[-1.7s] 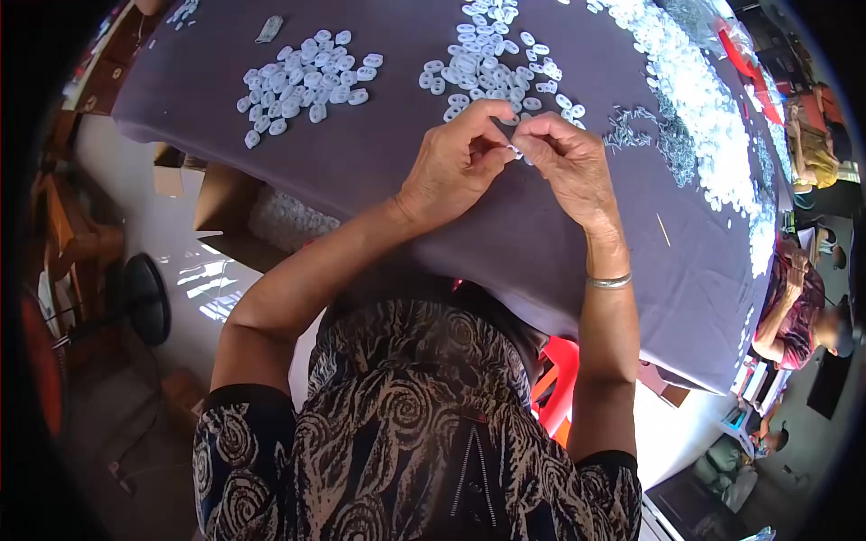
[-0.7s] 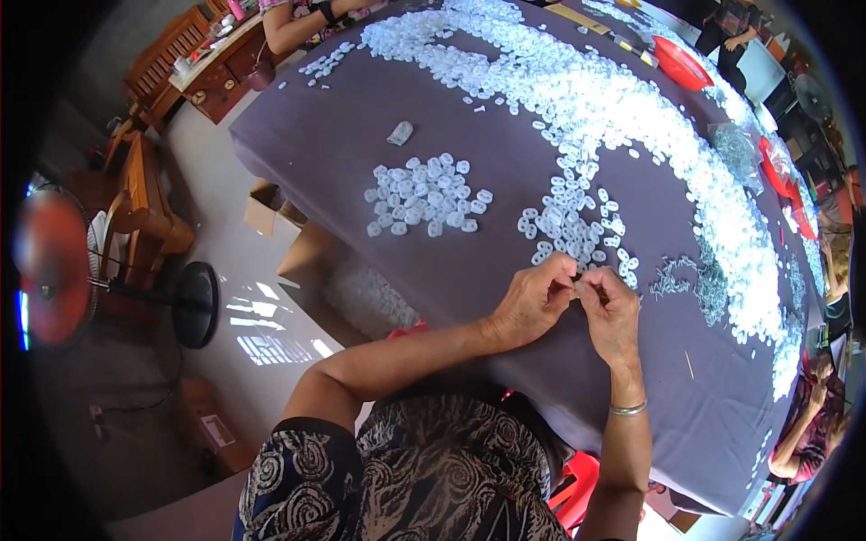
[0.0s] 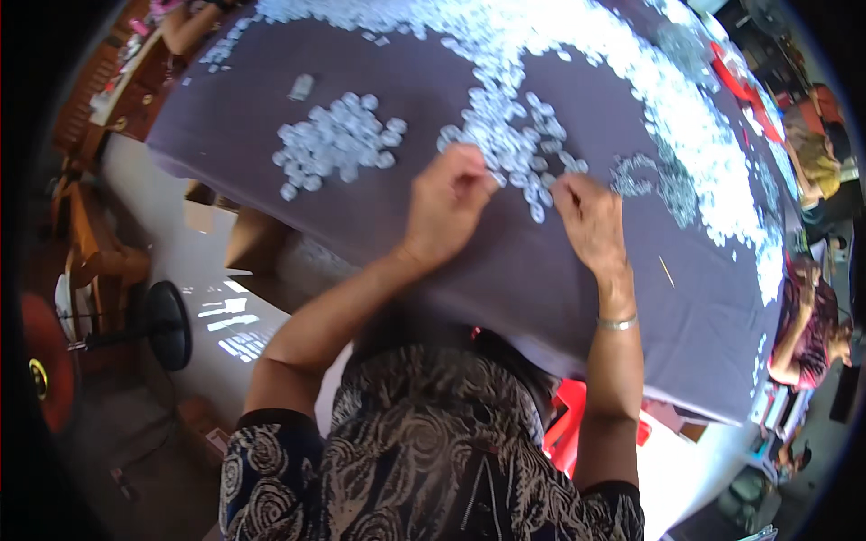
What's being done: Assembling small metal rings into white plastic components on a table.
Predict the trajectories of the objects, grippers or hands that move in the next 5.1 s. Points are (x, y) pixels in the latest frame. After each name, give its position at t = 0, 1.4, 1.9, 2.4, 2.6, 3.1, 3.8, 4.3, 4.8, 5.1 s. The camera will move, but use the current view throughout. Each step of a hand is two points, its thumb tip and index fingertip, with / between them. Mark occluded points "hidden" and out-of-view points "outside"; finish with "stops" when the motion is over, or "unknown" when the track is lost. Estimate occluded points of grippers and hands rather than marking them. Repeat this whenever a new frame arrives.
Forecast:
clear plastic bag of metal parts: (683, 54) (683, 54) (683, 54) (683, 54) (683, 54) (683, 54) (699, 72) outside outside outside
small white plastic insert: (497, 180) (515, 199) (510, 204) (506, 204) (506, 205) (505, 207) (515, 230) hidden hidden hidden
left hand: (490, 182)/(481, 173) (508, 202)/(506, 185) (502, 205)/(500, 190) (496, 204)/(496, 193) (497, 205)/(496, 191) (497, 209)/(494, 194) (506, 242)/(502, 217) (515, 229)/(515, 207) (529, 242)/(537, 214) (526, 249)/(538, 219)
right hand: (562, 182)/(565, 189) (573, 199)/(573, 185) (569, 204)/(575, 200) (580, 219)/(586, 216) (578, 221)/(584, 218) (633, 153)/(657, 138) (722, 66)/(722, 67) outside outside outside

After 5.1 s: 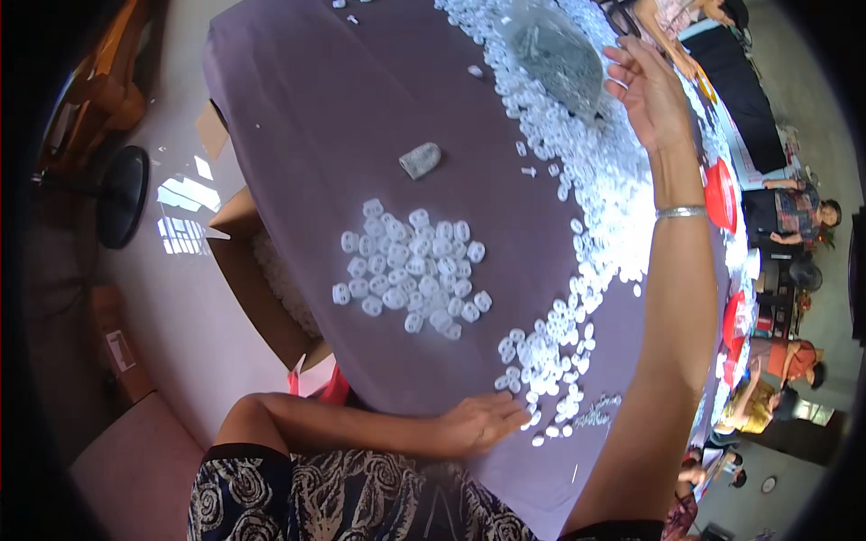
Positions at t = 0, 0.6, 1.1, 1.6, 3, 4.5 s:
left hand: (504, 428)/(527, 416) (508, 403)/(523, 398) (509, 394)/(518, 389) (509, 395)/(522, 387) unknown
right hand: (628, 41)/(616, 44) (629, 383)/(627, 381) (583, 388)/(582, 387) (581, 409)/(585, 409) (532, 395)/(542, 393) (543, 391)/(544, 392)

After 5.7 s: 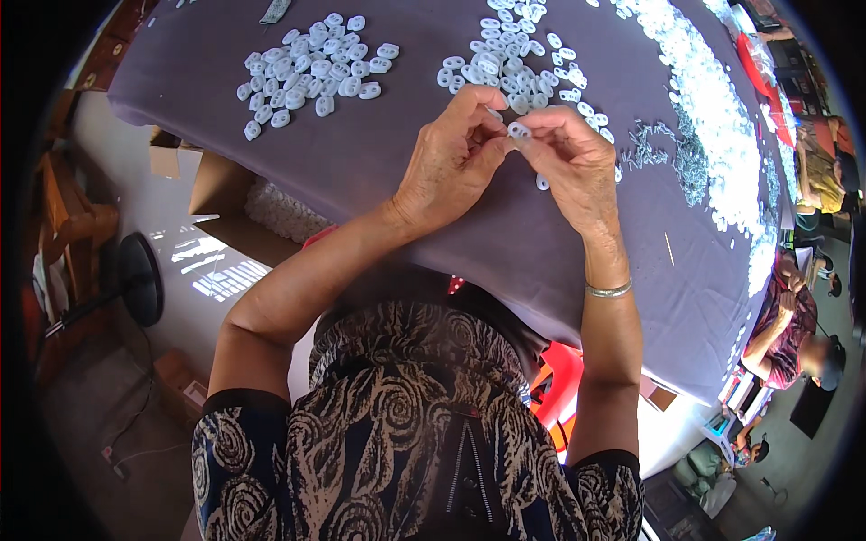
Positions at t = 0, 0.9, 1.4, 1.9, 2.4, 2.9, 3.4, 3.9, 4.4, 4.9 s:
white oval two-hole plastic shell: (518, 130) (522, 145) (519, 157) (509, 172) (513, 166) (499, 170) (488, 165) hidden hidden hidden
left hand: (502, 143)/(499, 109) (515, 138)/(515, 108) (507, 147)/(509, 111) (507, 160)/(523, 125) (513, 145)/(522, 108) (544, 182)/(541, 154) (535, 173)/(527, 159) (528, 161)/(524, 150) (528, 159)/(526, 150) (504, 155)/(503, 140)
right hand: (518, 142)/(521, 124) (508, 154)/(523, 128) (505, 163)/(519, 135) (497, 172)/(523, 169) (492, 174)/(518, 168) (482, 193)/(480, 182) (470, 192)/(467, 172) (466, 185)/(469, 165) (474, 176)/(476, 158) (483, 163)/(504, 153)

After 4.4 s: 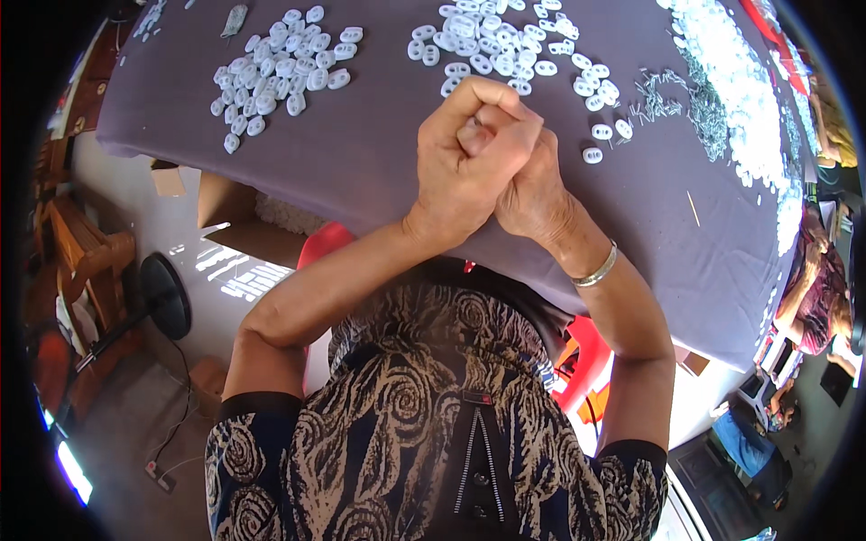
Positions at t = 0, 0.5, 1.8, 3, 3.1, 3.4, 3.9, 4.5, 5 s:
left hand: (519, 123)/(517, 113) (494, 122)/(489, 106) (477, 59)/(481, 102) (471, 60)/(480, 108) (471, 61)/(480, 108) (474, 61)/(482, 107) (493, 93)/(489, 67) (501, 107)/(494, 55) (500, 106)/(500, 59)
right hand: (461, 150)/(461, 130) (473, 134)/(495, 119) (556, 138)/(558, 118) (533, 89)/(526, 75) (533, 89)/(526, 75) (530, 95)/(530, 84) (528, 94)/(527, 85) (516, 98)/(507, 82) (522, 102)/(522, 101)

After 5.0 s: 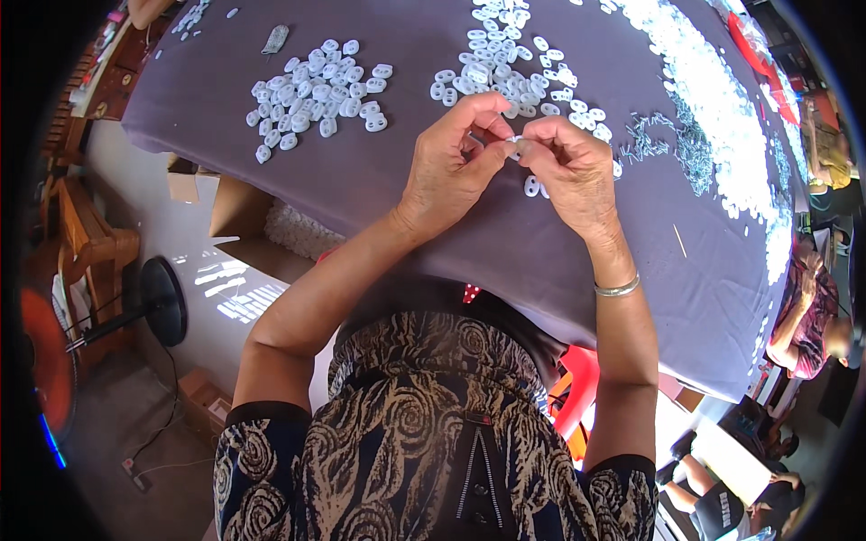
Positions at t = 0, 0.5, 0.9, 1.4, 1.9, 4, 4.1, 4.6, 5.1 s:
small white plastic insert: (516, 142) (509, 135) (502, 128) (501, 134) (508, 135) (527, 160) (524, 158) (518, 155) (516, 155)
left hand: (505, 147)/(507, 105) (503, 142)/(500, 104) (495, 134)/(492, 101) (494, 137)/(490, 107) (497, 138)/(495, 108) (515, 166)/(518, 131) (513, 164)/(515, 129) (507, 157)/(506, 125) unknown
right hand: (524, 144)/(524, 143) (516, 143)/(518, 142) (585, 108)/(584, 106) (662, 117)/(660, 114) (607, 181)/(611, 177) (550, 141)/(542, 136) (546, 140)/(539, 136) (524, 137)/(519, 136) (522, 142)/(520, 143)

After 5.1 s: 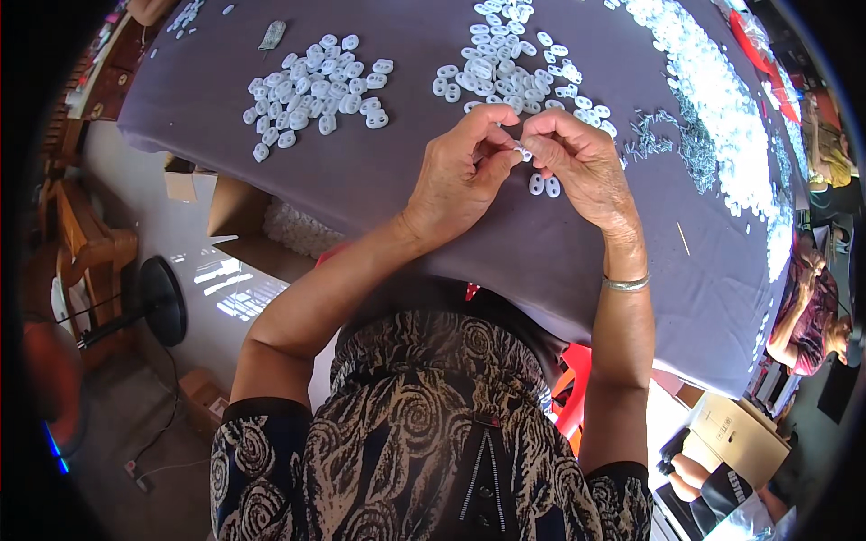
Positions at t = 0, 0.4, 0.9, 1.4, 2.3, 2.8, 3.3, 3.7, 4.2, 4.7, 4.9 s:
small white plastic insert: (521, 152) (520, 151) (523, 149) (522, 149) (518, 137) (518, 136) (504, 120) (508, 124) (516, 132) (526, 154) (526, 156)
small metal spring: (520, 146) (518, 145) (524, 141) (524, 138) (517, 127) (518, 126) (517, 124) (516, 123) (514, 121) (529, 144) (529, 146)
white oval two-hole plastic shell: (537, 184) (537, 184) (537, 184) (537, 184) (545, 152) (539, 142) (543, 142) (545, 142) (560, 148) (536, 128) (534, 133)
right hand: (528, 139)/(525, 140) (524, 140)/(523, 142) (564, 117)/(556, 111) (544, 190)/(553, 171) (551, 167)/(556, 146) (548, 151)/(548, 138) (540, 143)/(549, 142) (554, 143)/(550, 135) (560, 148)/(563, 138) (543, 128)/(536, 124) (540, 131)/(536, 129)

